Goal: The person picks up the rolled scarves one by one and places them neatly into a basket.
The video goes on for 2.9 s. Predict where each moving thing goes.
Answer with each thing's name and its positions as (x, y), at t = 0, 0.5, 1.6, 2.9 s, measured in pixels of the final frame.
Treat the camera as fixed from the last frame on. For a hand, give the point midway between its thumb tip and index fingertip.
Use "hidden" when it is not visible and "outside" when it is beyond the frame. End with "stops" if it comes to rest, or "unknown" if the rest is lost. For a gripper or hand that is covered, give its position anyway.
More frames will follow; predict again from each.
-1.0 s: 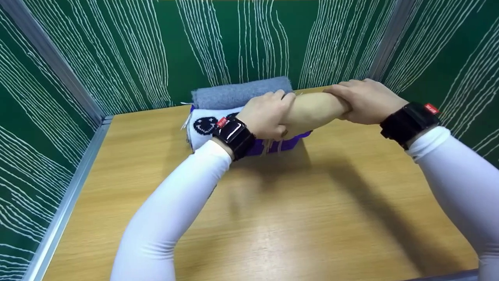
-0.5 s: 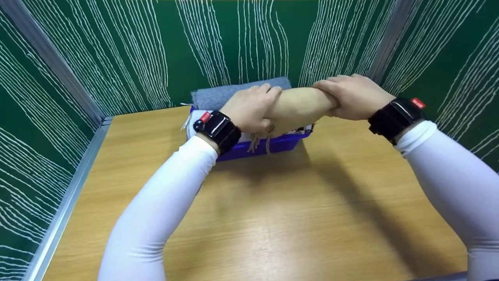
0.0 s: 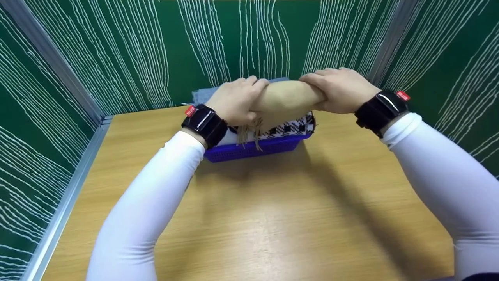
rolled beige scarf: (284, 101) (270, 91) (247, 80) (249, 97)
left hand: (273, 100) (255, 91) (232, 80) (236, 98)
right hand: (317, 94) (303, 85) (280, 75) (282, 90)

